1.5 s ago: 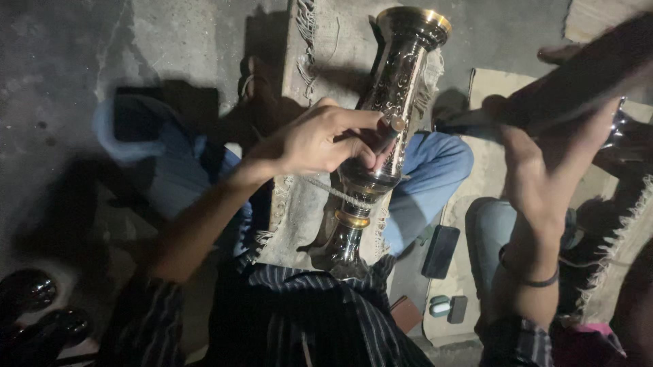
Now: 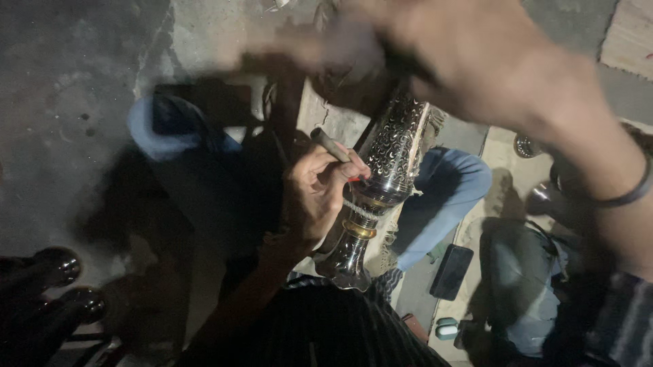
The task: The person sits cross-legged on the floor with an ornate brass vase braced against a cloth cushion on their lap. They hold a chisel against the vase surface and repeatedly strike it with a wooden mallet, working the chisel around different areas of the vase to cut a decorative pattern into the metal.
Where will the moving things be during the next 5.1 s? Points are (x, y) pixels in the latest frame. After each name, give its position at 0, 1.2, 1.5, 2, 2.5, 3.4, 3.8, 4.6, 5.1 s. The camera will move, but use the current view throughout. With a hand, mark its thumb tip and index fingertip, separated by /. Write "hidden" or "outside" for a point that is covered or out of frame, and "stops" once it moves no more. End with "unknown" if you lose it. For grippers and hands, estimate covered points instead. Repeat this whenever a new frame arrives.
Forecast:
metal chisel: (334, 149) (368, 136) (360, 139) (352, 139) (349, 129) (381, 128) (410, 141) (416, 170) (412, 194)
flat wooden mallet: (332, 56) (411, 38) (390, 76) (400, 70) (410, 15) (443, 43) (579, 85) (501, 183) (488, 217)
left hand: (352, 164)/(351, 159) (371, 154)/(370, 149) (365, 156)/(363, 159) (365, 157)/(364, 157) (365, 149)/(359, 147) (379, 150)/(376, 149) (393, 156)/(401, 146) (392, 178)/(386, 178) (381, 175)/(422, 185)
right hand: (426, 68)/(369, 20) (489, 69)/(452, 15) (472, 98)/(411, 47) (471, 86)/(420, 47) (490, 38)/(471, 9) (485, 84)/(464, 13) (519, 125)/(534, 80) (494, 203)/(512, 153) (481, 206)/(503, 189)

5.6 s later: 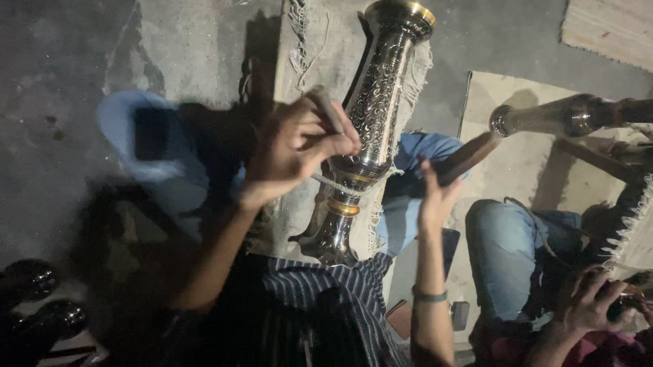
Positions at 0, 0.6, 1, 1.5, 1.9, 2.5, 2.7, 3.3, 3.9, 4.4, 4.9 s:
metal chisel: (332, 115) (353, 119) (358, 123) (365, 124) (382, 130) (389, 152) (391, 162) (360, 110) (374, 133) (368, 123) (344, 125)
flat wooden mallet: (459, 163) (534, 34) (421, 79) (451, 75) (527, 87) (512, 160) (478, 181) (448, 167) (453, 108) (447, 87) (495, 22)
left hand: (348, 137)/(345, 129) (358, 137)/(356, 135) (353, 135)/(359, 132) (355, 136)/(360, 127) (372, 140)/(382, 132) (375, 153)/(397, 144) (368, 160)/(400, 151) (358, 137)/(364, 122) (363, 143)/(385, 125) (358, 137)/(368, 120) (351, 140)/(351, 140)
right hand: (428, 161)/(438, 160) (462, 73)/(503, 3) (485, 83)/(459, 30) (483, 106)/(461, 58) (484, 131)/(480, 110) (483, 174)/(484, 142) (473, 173)/(509, 156) (417, 170)/(425, 169) (468, 117)/(493, 61) (479, 103)/(483, 54) (473, 77)/outside

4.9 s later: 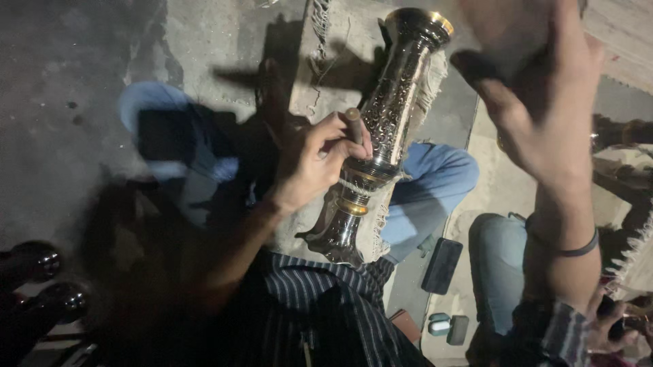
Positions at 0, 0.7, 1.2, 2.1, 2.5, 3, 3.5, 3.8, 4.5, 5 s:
metal chisel: (355, 128) (326, 137) (333, 111) (405, 143) (395, 146) (378, 133) (338, 128) (334, 133) (371, 126) (389, 138)
flat wooden mallet: (510, 36) (311, 57) (471, 63) (581, 157) (540, 145) (497, 53) outside (352, 42) (442, 33) (579, 111)
left hand: (360, 144)/(361, 144) (349, 155)/(339, 146) (355, 134)/(347, 121) (389, 153)/(411, 145) (391, 157)/(401, 151) (374, 150)/(382, 144) (354, 144)/(353, 143) (351, 147)/(349, 139) (376, 149)/(375, 146) (381, 148)/(392, 140)
right hand: (486, 88)/(499, 9) (438, 35)/(367, 22) (472, 117)/(502, 77) (528, 165)/(592, 114) (515, 170)/(547, 115) (497, 117)/(497, 60) (455, 32)/outside (418, 48)/(382, 18) (440, 88)/(470, 20) (506, 144)/(575, 88)

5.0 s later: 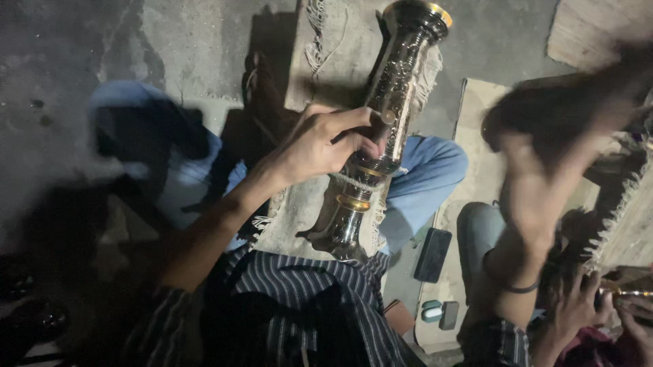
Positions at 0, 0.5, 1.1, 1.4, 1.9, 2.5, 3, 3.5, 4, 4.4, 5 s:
metal chisel: (382, 131) (391, 138) (386, 164) (372, 170) (291, 82) (375, 108) (406, 129) (420, 144) (421, 144) (421, 146) (413, 158)
flat wooden mallet: (566, 102) (487, 112) (584, 177) (463, 181) (356, 260) (276, 280) (447, 177) (471, 168) (459, 162) (453, 162) (437, 179)
engraved dark brass vase with gold rim: (381, 138) (381, 138) (381, 138) (381, 138) (365, 129) (354, 126) (373, 133) stops
left hand: (374, 143)/(385, 134) (378, 143)/(407, 126) (359, 147)/(399, 158) (365, 158)/(393, 164) (309, 107)/(306, 91) (365, 141)/(372, 120) (387, 146)/(411, 128) (397, 162)/(435, 136) (390, 149)/(435, 129) (388, 149)/(427, 141) (387, 161)/(422, 154)
right hand: (496, 135)/(564, 80) (487, 142)/(537, 76) (493, 184)/(530, 134) (482, 195)/(496, 157) (387, 259)/(358, 230) (322, 252)/(294, 231) (418, 175)/(443, 166) (429, 170)/(458, 159) (438, 180)/(472, 152) (441, 184)/(479, 158) (423, 205)/(455, 171)

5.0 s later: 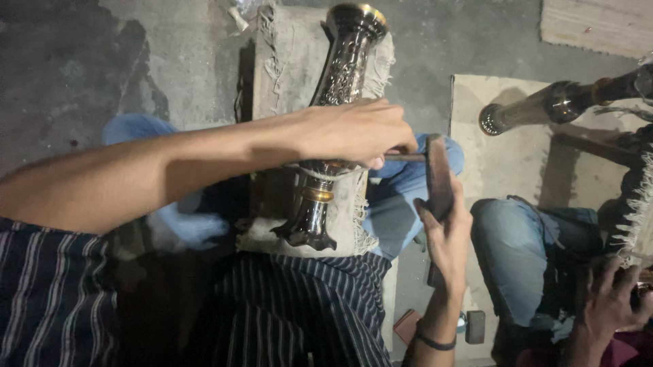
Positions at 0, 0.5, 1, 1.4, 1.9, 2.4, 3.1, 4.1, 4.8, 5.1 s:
metal chisel: (403, 157) (404, 149) (406, 162) (409, 154) (403, 140) (403, 143) (404, 141) (407, 167) (414, 163) (413, 155)
flat wooden mallet: (439, 178) (445, 186) (448, 190) (452, 189) (541, 132) (487, 150) (547, 150) (479, 185) (474, 183) (476, 179)
left hand: (376, 162)/(413, 153) (383, 164)/(425, 139) (379, 168)/(419, 155) (393, 166)/(436, 144) (381, 147)/(415, 121) (381, 144)/(421, 122) (382, 142)/(417, 120) (377, 163)/(420, 159) (385, 167)/(430, 154) (379, 161)/(420, 146)
right hand: (427, 206)/(456, 168) (409, 201)/(437, 183) (412, 195)/(453, 171) (426, 192)/(460, 158) (479, 173)/(561, 146) (461, 175)/(517, 115) (484, 183)/(549, 145) (425, 196)/(462, 173) (433, 189)/(476, 168) (442, 194)/(481, 159)

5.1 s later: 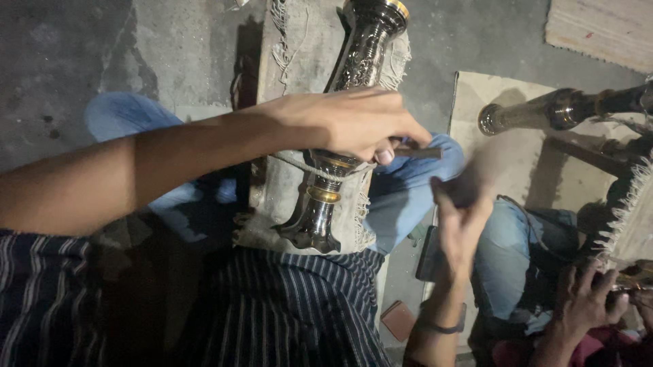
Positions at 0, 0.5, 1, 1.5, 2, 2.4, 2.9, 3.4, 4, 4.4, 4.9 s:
metal chisel: (414, 153) (406, 139) (401, 135) (412, 158) (411, 95) (415, 152) (420, 158) (406, 142) (394, 136) (413, 158) (414, 155)
flat wooden mallet: (471, 178) (474, 150) (511, 135) (505, 171) (451, 205) (450, 180) (534, 167) (452, 130) (524, 103) (473, 158) (484, 181)
left hand: (381, 157)/(422, 144) (378, 146)/(406, 131) (369, 132)/(404, 127) (367, 153)/(425, 145) (398, 114)/(432, 82) (388, 157)/(421, 150) (395, 163)/(433, 157) (375, 150)/(402, 134) (362, 137)/(387, 129) (382, 159)/(418, 147) (389, 156)/(432, 146)
right hand: (437, 192)/(478, 159) (477, 175)/(499, 130) (480, 181)/(523, 118) (441, 185)/(474, 160) (414, 189)/(443, 176) (416, 175)/(422, 177) (457, 187)/(509, 159) (483, 165)/(486, 109) (492, 155)/(563, 92) (461, 182)/(513, 141) (441, 200)/(500, 171)

